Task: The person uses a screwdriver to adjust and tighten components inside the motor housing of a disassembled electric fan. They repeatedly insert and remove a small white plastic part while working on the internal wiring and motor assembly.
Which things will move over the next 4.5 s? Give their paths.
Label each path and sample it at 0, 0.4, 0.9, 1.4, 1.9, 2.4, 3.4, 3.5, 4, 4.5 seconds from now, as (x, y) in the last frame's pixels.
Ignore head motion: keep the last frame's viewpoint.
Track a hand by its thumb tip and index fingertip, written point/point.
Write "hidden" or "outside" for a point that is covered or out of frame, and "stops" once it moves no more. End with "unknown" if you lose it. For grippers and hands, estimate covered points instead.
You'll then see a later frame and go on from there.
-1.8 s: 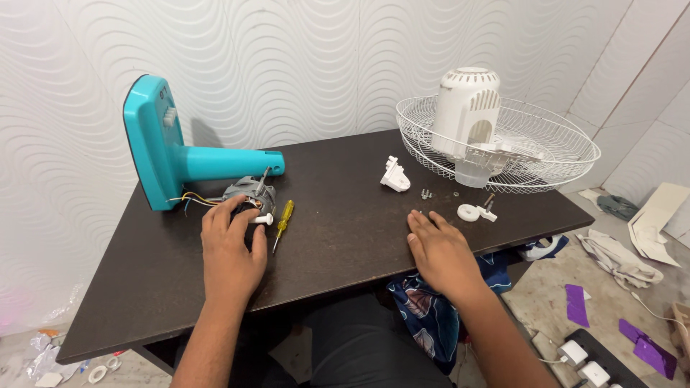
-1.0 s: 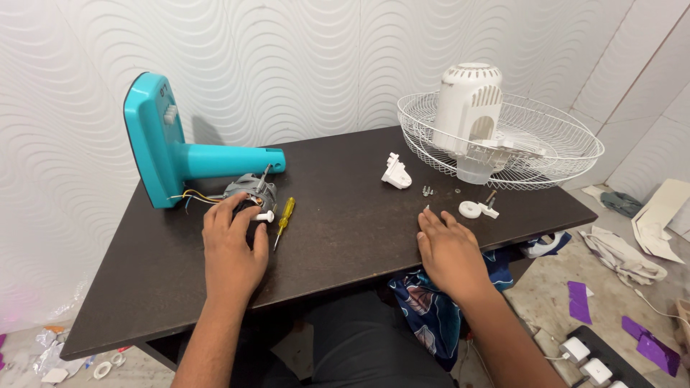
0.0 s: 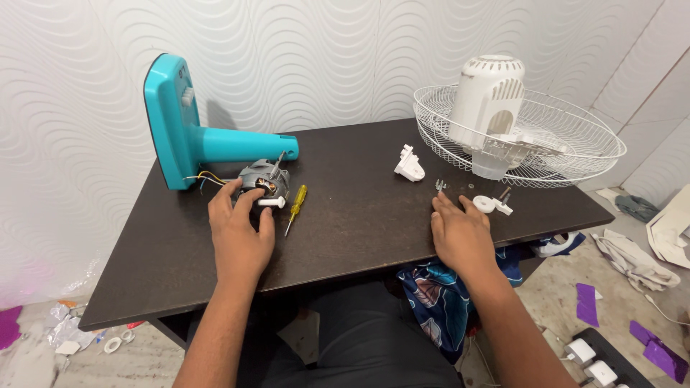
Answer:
grey and black fan motor: (264, 181) (264, 181) (262, 188) (257, 186) (246, 184) (256, 181) (255, 181) (255, 180) (257, 180) (248, 178)
white plastic pin with black cover: (270, 202) (270, 202) (270, 202) (270, 202) (240, 199) (254, 198) (262, 198) (262, 197) (269, 190) (270, 176)
left hand: (269, 214)/(262, 193) (271, 214)/(261, 192) (254, 209)/(227, 186) (241, 206)/(219, 192) (233, 216)/(219, 185) (233, 212)/(223, 187) (245, 204)/(233, 187) (244, 204)/(232, 187) (238, 200)/(225, 186) (260, 205)/(242, 182)
right hand: (438, 216)/(437, 200) (433, 216)/(436, 197) (431, 213)/(437, 194) (393, 205)/(394, 205) (240, 200)/(252, 180) (255, 207)/(256, 196) (259, 202)/(268, 197) (260, 202)/(267, 197) (281, 179)/(275, 183) (289, 166)/(278, 173)

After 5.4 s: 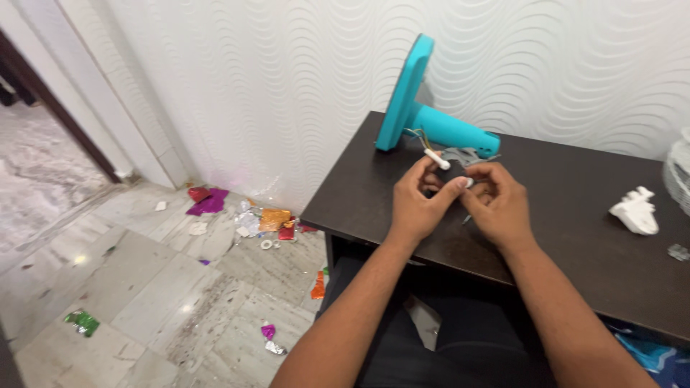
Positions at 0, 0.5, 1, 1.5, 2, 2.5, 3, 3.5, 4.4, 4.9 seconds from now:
white plastic pin with black cover: (450, 170) (450, 169) (452, 170) (450, 171) (452, 170) (450, 170) (454, 174) (452, 173) (522, 170) (625, 228)
left hand: (463, 182)/(445, 159) (460, 182)/(426, 144) (459, 182)/(430, 148) (457, 180)/(428, 141) (454, 178)/(432, 147) (455, 180)/(429, 142) (463, 184)/(432, 145) (457, 179)/(421, 146) (470, 193)/(442, 161) (407, 184)/(400, 167)
right hand: (462, 189)/(470, 175) (466, 190)/(485, 170) (468, 189)/(474, 175) (471, 184)/(485, 173) (465, 189)/(478, 173) (466, 185)/(462, 187) (465, 187)/(468, 177) (465, 189)/(468, 182) (524, 189)/(531, 185) (638, 249)/(647, 248)

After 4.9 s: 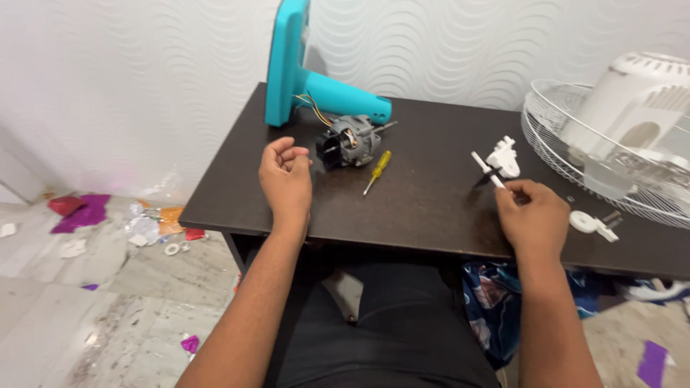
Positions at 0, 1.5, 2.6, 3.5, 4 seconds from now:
grey and black fan motor: (349, 141) (360, 137) (357, 142) (360, 156) (347, 165)
yellow screwdriver: (377, 171) (377, 171) (381, 173) (403, 186) (412, 176)
left hand: (302, 156)/(293, 139) (346, 168)/(329, 119) (347, 120)/(355, 120) (350, 126)/(348, 126) (356, 134)/(355, 132)
right hand: (502, 190)/(508, 187) (479, 186)/(477, 171) (385, 201)/(377, 193) (393, 187)/(397, 186) (395, 179)/(398, 167)

